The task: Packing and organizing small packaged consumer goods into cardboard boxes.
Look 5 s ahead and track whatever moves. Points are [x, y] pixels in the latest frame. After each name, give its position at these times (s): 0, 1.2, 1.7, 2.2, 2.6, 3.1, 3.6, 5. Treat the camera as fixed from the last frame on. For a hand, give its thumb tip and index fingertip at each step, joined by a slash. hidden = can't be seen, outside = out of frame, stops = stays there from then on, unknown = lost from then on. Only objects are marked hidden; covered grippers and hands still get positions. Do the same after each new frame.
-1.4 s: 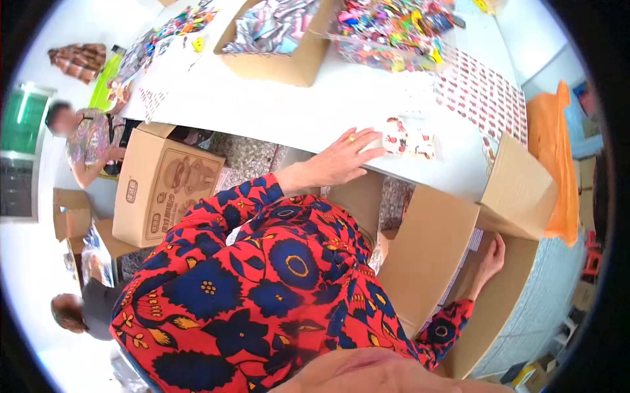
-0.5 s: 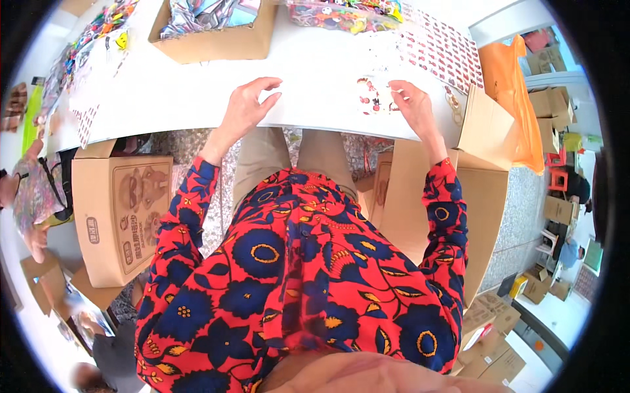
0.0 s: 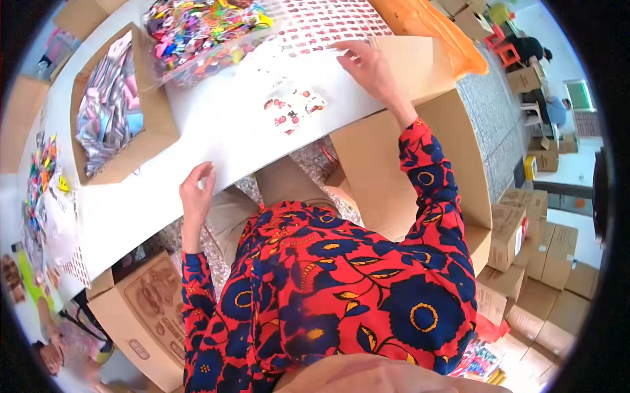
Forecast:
orange plastic bag: [433, 28] [426, 20] [422, 24] [415, 19] [413, 22] [414, 23] [421, 16] [421, 16]
stack of flat purple cartons: hidden hidden [433, 38] hidden hidden hidden [489, 8] [147, 154]
left hand: [210, 174]/[207, 165] [328, 151]/[338, 138] [348, 107]/[349, 83] [346, 129]/[349, 89] [346, 131]/[350, 91] [345, 131]/[350, 89] [349, 128]/[354, 85] [181, 160]/[149, 173]
right hand: [338, 62]/[336, 46] [446, 40]/[454, 33] [421, 49]/[426, 43] [436, 48]/[430, 41] [446, 60]/[438, 45] [446, 60]/[441, 51] [488, 14]/[491, 15] [188, 153]/[185, 152]

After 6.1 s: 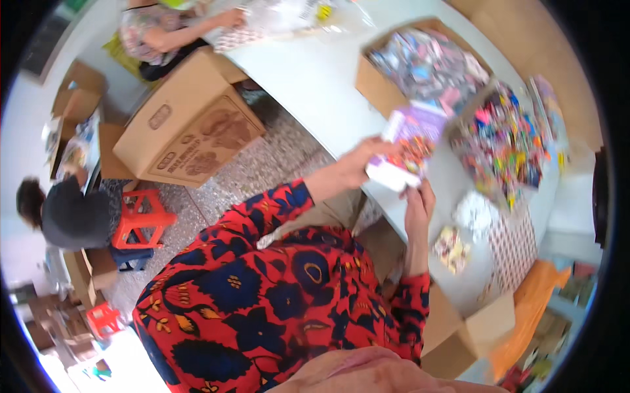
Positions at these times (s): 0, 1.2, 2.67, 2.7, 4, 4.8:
stack of flat purple cartons: [408, 145] [379, 176] [361, 156] [361, 154] [332, 98] [331, 98]
left hand: [396, 146]/[404, 146] [373, 180]/[368, 161] [355, 158]/[345, 140] [354, 157]/[345, 137] [332, 124]/[335, 95] [332, 110]/[327, 73]
right hand: [411, 186]/[405, 189] [422, 158]/[420, 163] [441, 192]/[443, 184] [443, 187]/[445, 178] [413, 195]/[414, 181] [413, 195]/[414, 181]

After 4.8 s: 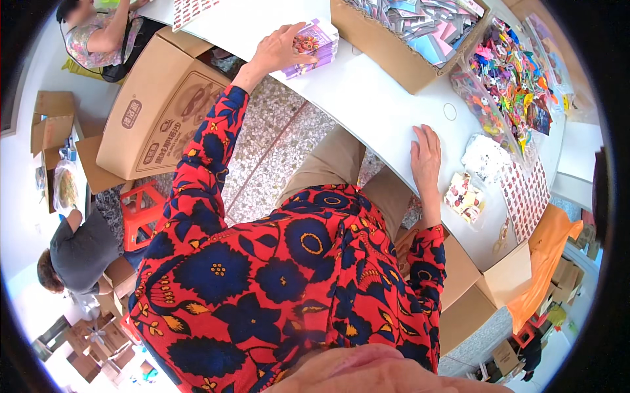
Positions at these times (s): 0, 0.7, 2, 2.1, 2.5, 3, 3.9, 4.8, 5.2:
small purple cartoon carton: [307, 42] [386, 106] [407, 148] [406, 148] [404, 146] [408, 152] [394, 177] [395, 192] [391, 192]
left hand: [314, 62]/[302, 23] [378, 137]/[372, 79] [408, 160]/[417, 112] [408, 159]/[416, 112] [404, 154]/[413, 115] [403, 161]/[411, 125] [398, 197]/[413, 179] [391, 211]/[405, 195] [392, 203]/[403, 191]
right hand: [417, 145]/[416, 129] [410, 120]/[408, 106] [418, 158]/[429, 147] [418, 157]/[428, 148] [415, 155]/[424, 148] [422, 155]/[441, 130] [411, 175]/[412, 155] [421, 182]/[417, 168] [421, 188]/[416, 167]

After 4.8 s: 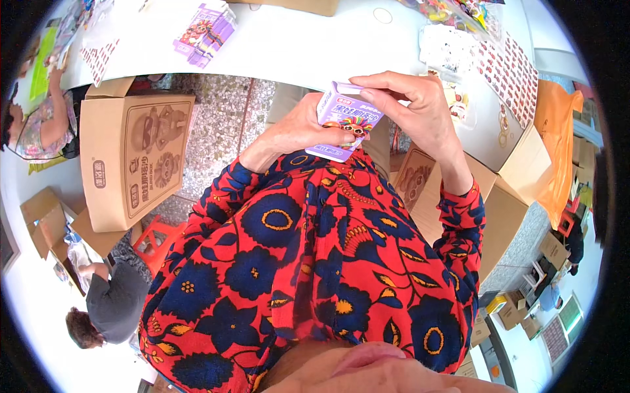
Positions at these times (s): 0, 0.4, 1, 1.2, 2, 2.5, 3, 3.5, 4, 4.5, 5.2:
small purple cartoon carton: [345, 120] [339, 122] [337, 129] [337, 130] [355, 128] [348, 150] [354, 142] [351, 139] [351, 128] [350, 109] [363, 114]
left hand: [352, 142]/[363, 118] [347, 133]/[357, 115] [343, 139]/[355, 120] [347, 138]/[355, 126] [348, 116]/[345, 85] [332, 127]/[340, 109] [348, 135]/[346, 106] [347, 122]/[351, 101] [351, 156]/[345, 103] [345, 132]/[342, 86] [342, 135]/[354, 68]
right hand: [366, 96]/[355, 84] [369, 102]/[349, 83] [361, 109]/[337, 84] [361, 112]/[339, 86] [366, 118]/[362, 93] [356, 132]/[352, 115] [368, 126]/[367, 109] [377, 116]/[365, 97] [368, 116]/[362, 102] [359, 119]/[361, 85] [373, 104]/[352, 99]

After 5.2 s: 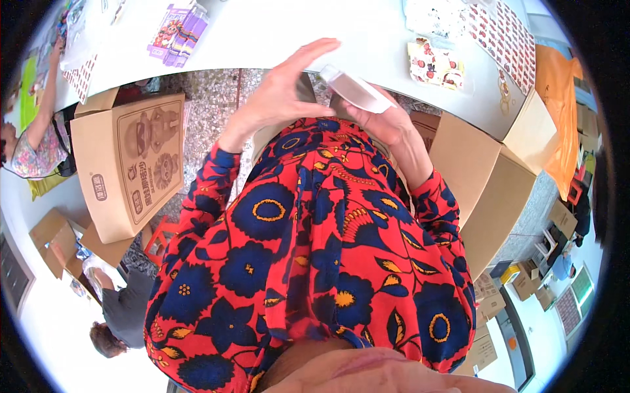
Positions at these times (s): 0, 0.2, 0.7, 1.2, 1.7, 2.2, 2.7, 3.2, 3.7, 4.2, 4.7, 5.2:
small purple cartoon carton: [352, 90] [360, 93] [337, 74] [347, 78] [344, 80] [321, 62] [277, 49] [274, 48] [274, 47] [292, 44] [310, 52] [309, 51]
blue foil packet: hidden hidden hidden hidden hidden hidden outside outside outside outside [311, 16] [304, 39]
left hand: [331, 115]/[334, 44] [362, 112]/[353, 53] [354, 91]/[345, 68] [349, 90]/[352, 78] [343, 95]/[347, 77] [325, 75]/[327, 63] [285, 63]/[281, 42] [278, 61]/[276, 42] [281, 60]/[279, 38] [296, 59]/[293, 37] [310, 67]/[305, 52] [313, 68]/[308, 50]
right hand: [361, 79]/[339, 76] [361, 78]/[341, 75] [362, 76]/[368, 48] [366, 76]/[368, 51] [362, 85]/[366, 61] [428, 53]/[424, 38] outside outside outside outside outside [324, 37]/[308, 26]

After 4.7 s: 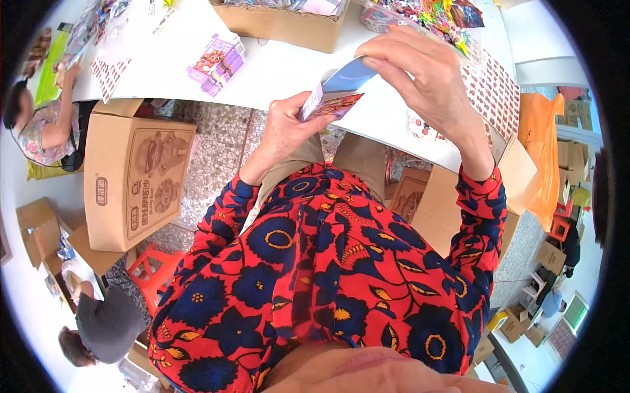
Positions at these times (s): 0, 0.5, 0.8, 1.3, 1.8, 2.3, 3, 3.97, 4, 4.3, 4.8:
small purple cartoon carton: [332, 105] [330, 104] [320, 103] [328, 101] [338, 110] [334, 105] [330, 104] [345, 96] [345, 97] [349, 106] [349, 112]
blue foil packet: [348, 77] [335, 94] [331, 91] [327, 87] [340, 96] [335, 93] [329, 94] [349, 85] [349, 85] hidden hidden
pink balloon: hidden hidden hidden hidden hidden hidden hidden [395, 49] [393, 51] [378, 73] [377, 118]
left hand: [330, 118]/[327, 104] [332, 119]/[329, 103] [328, 119]/[329, 104] [330, 118]/[331, 99] [338, 123]/[340, 106] [334, 118]/[336, 101] [330, 117]/[330, 103] [343, 110]/[342, 96] [345, 111]/[344, 98] [350, 120]/[351, 105] [352, 130]/[358, 115]
right hand: [372, 61]/[365, 51] [351, 94]/[342, 84] [347, 104]/[339, 92] [450, 57]/[449, 50] [429, 58]/[431, 52] [404, 13]/[406, 6] outside [407, 15]/[396, 6] [405, 16]/[394, 7] [391, 51]/[379, 35] [390, 92]/[386, 83]

